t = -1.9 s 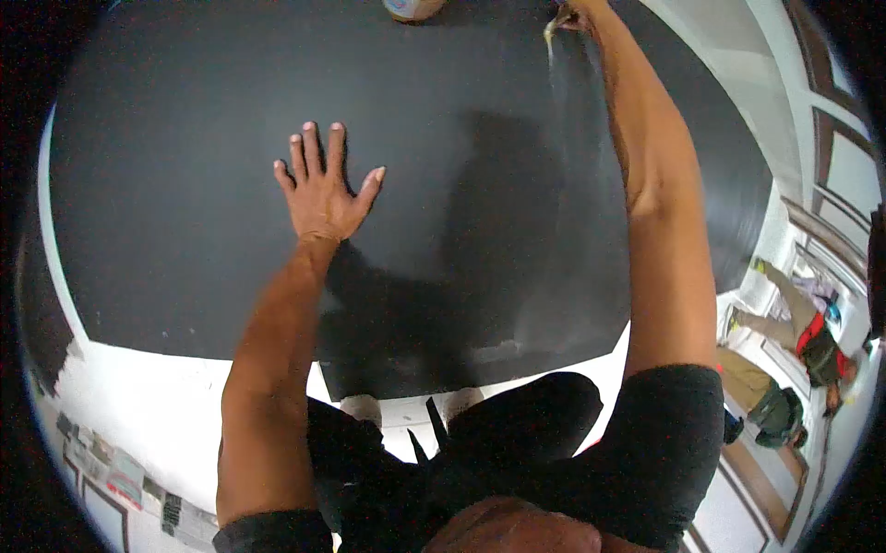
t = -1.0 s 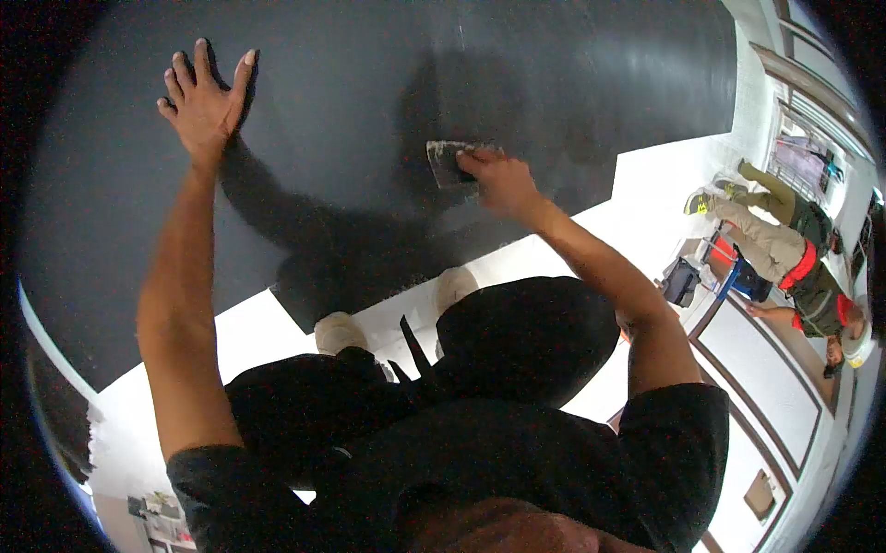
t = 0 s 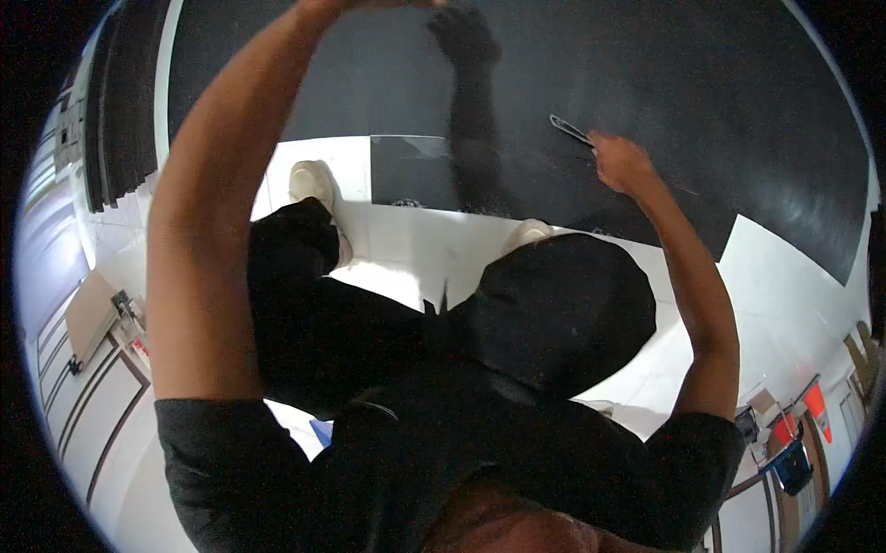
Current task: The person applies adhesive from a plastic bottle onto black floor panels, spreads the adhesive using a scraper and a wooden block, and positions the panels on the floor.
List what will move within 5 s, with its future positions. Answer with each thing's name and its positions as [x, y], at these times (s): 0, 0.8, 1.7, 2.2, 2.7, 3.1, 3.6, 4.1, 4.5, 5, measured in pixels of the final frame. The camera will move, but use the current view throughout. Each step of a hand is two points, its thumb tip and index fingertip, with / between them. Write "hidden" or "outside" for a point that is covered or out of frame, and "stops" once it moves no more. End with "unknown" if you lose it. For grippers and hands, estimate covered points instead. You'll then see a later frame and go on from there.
flat rectangular scraper, wood-grain on one side and dark on the other: [574, 133] [577, 140] [586, 139] [571, 164] [549, 128] [569, 147] outside outside outside [500, 106]
left hand: [430, 8]/outside [413, 82]/[413, 33] [422, 52]/[415, 7] outside outside outside outside outside stops
right hand: [602, 155]/[590, 133] [606, 163]/[594, 139] [607, 160]/[604, 138] [576, 205]/[577, 178] [527, 155]/[543, 148] [550, 142]/[547, 149] outside outside outside [510, 123]/[517, 101]

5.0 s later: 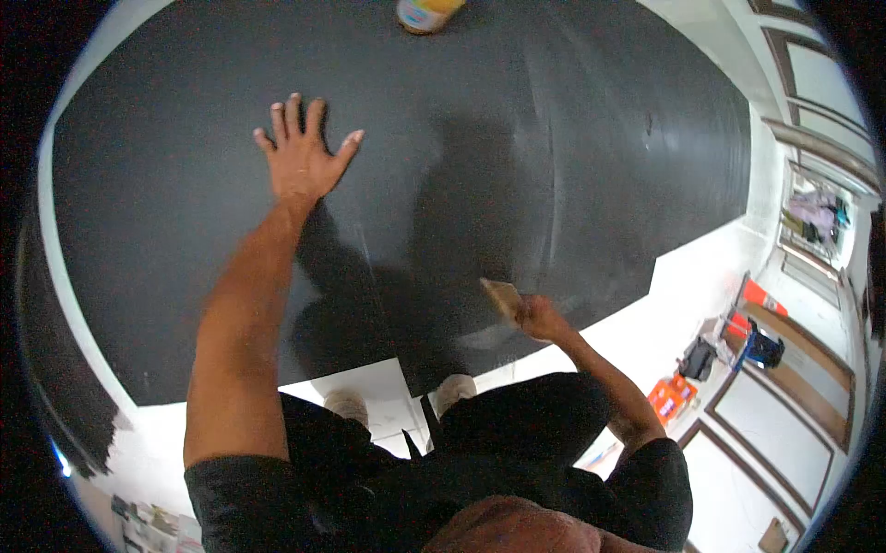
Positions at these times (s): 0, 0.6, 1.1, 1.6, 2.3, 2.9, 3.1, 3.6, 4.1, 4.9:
flat rectangular scraper, wood-grain on one side and dark on the other: [504, 299] [388, 246] [383, 246] [434, 276] [515, 322] [496, 338] [439, 321] [403, 303] [354, 266] [298, 294]
left hand: [354, 134]/[316, 99] [350, 145]/[317, 102] [259, 216]/[192, 168] unknown
right hand: [520, 315]/[515, 290] [394, 256]/[398, 229] [390, 257]/[386, 229] unknown

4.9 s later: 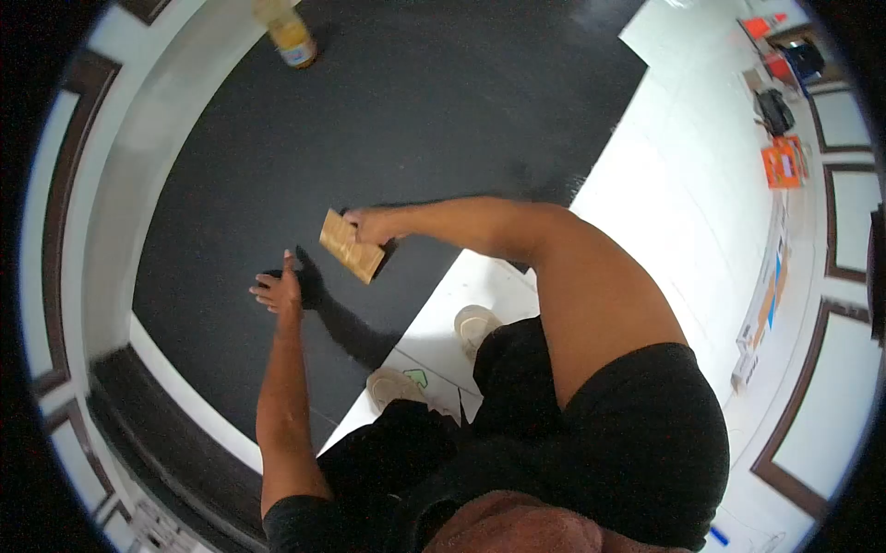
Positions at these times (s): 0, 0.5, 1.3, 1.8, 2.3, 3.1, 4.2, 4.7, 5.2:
flat rectangular scraper, wood-grain on one side and dark on the other: [352, 246] [365, 277] [365, 277] [365, 277] [365, 277] [365, 277] [365, 277] [363, 277] [388, 279]
plastic bottle of yellow adhesive: [284, 28] [284, 28] [278, 31] [402, 43] [618, 100] [614, 68] [335, 169] [298, 199] [281, 222]
left hand: [290, 254]/[257, 277] [310, 206]/[252, 205] [309, 202]/[252, 201] [310, 205]/[252, 200] [292, 258]/[250, 230] [280, 285]/[244, 262] [355, 211]/[337, 155] [293, 231]/[278, 187] [279, 254]/[264, 210]
right hand: [353, 242]/[343, 232] [349, 246]/[341, 236] [257, 37]/[284, 9] [396, 42]/[399, 19] [608, 123]/[596, 99] [607, 82]/[594, 55] [332, 155]/[329, 143] [384, 276]/[341, 267] [394, 268]/[371, 248]

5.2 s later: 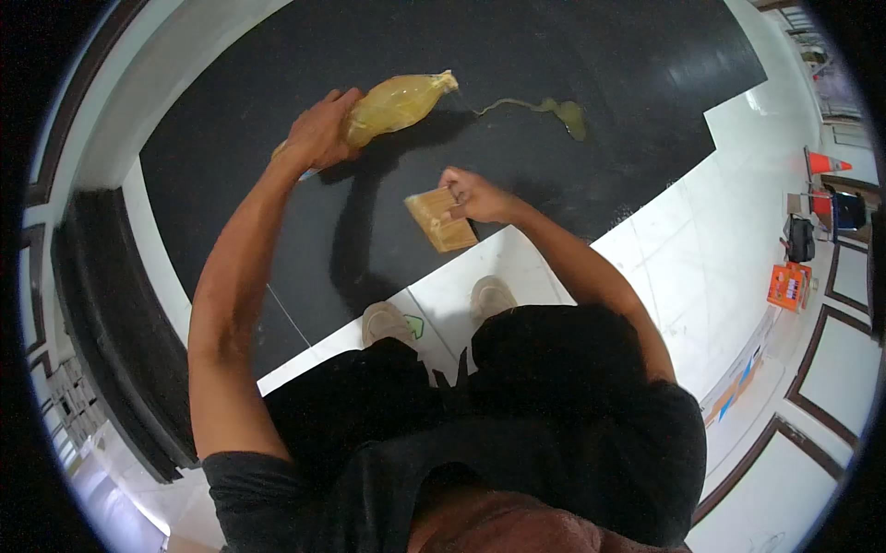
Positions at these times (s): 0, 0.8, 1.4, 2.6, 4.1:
flat rectangular scraper, wood-grain on one side and dark on the other: [440, 220] [528, 165] [563, 168] [545, 169] [584, 177]
plastic bottle of yellow adhesive: [363, 119] [316, 89] [253, 100] [248, 94] [248, 94]
left hand: [352, 147]/[361, 97] [330, 109]/[311, 70] [277, 98]/[244, 85] [288, 263]/[246, 260] [436, 85]/[401, 57]
right hand: [454, 211]/[440, 184] [535, 146]/[533, 134] [575, 162]/[569, 147] [548, 170]/[544, 156] [597, 190]/[589, 174]

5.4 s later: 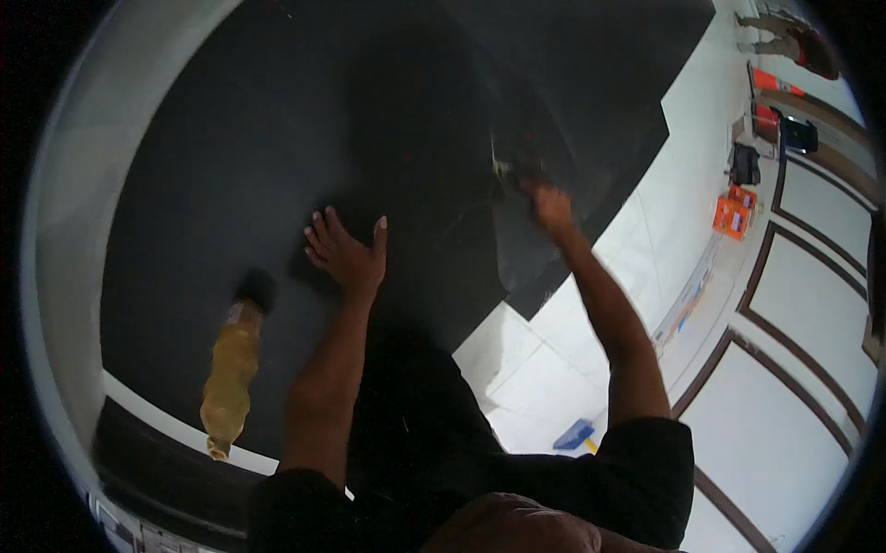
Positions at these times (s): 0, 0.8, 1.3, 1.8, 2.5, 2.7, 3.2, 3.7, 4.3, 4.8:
flat rectangular scraper, wood-grain on one side and dark on the other: [515, 176] outside [524, 116] outside outside outside [215, 34] outside outside outside
left hand: [383, 220]/[323, 205] [287, 117]/[230, 114] unknown
right hand: [536, 193]/[522, 175] outside [515, 110]/[516, 98] outside outside outside [226, 49]/[234, 38] outside outside outside

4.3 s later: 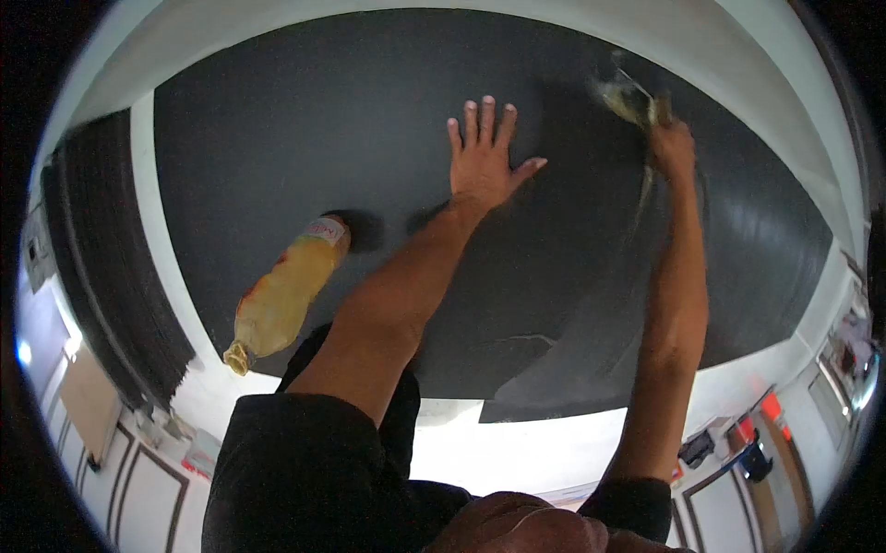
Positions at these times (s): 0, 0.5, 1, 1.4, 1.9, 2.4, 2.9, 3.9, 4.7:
flat rectangular scraper, wood-grain on one side and dark on the other: [660, 116] [658, 122] [656, 117] [664, 119] [671, 113] [586, 47] [611, 71] [449, 65] [617, 175]
plastic bottle of yellow adhesive: [288, 293] [288, 293] [218, 260] [159, 246] stops
left hand: [543, 166]/[510, 109] [352, 319]/[312, 301] [262, 253]/[235, 234] [188, 225]/[171, 228] [321, 187]/[278, 165] [341, 172]/[300, 145] [340, 171]/[300, 144] [343, 172]/[302, 144] [336, 172]/[292, 143]
right hand: [655, 124]/[664, 120] [653, 125]/[673, 119] [650, 134]/[664, 125] [657, 131]/[667, 123] [658, 115]/[670, 114] [611, 74]/[599, 50] [615, 75]/[627, 76] [471, 67]/[451, 48] [636, 196]/[627, 169]

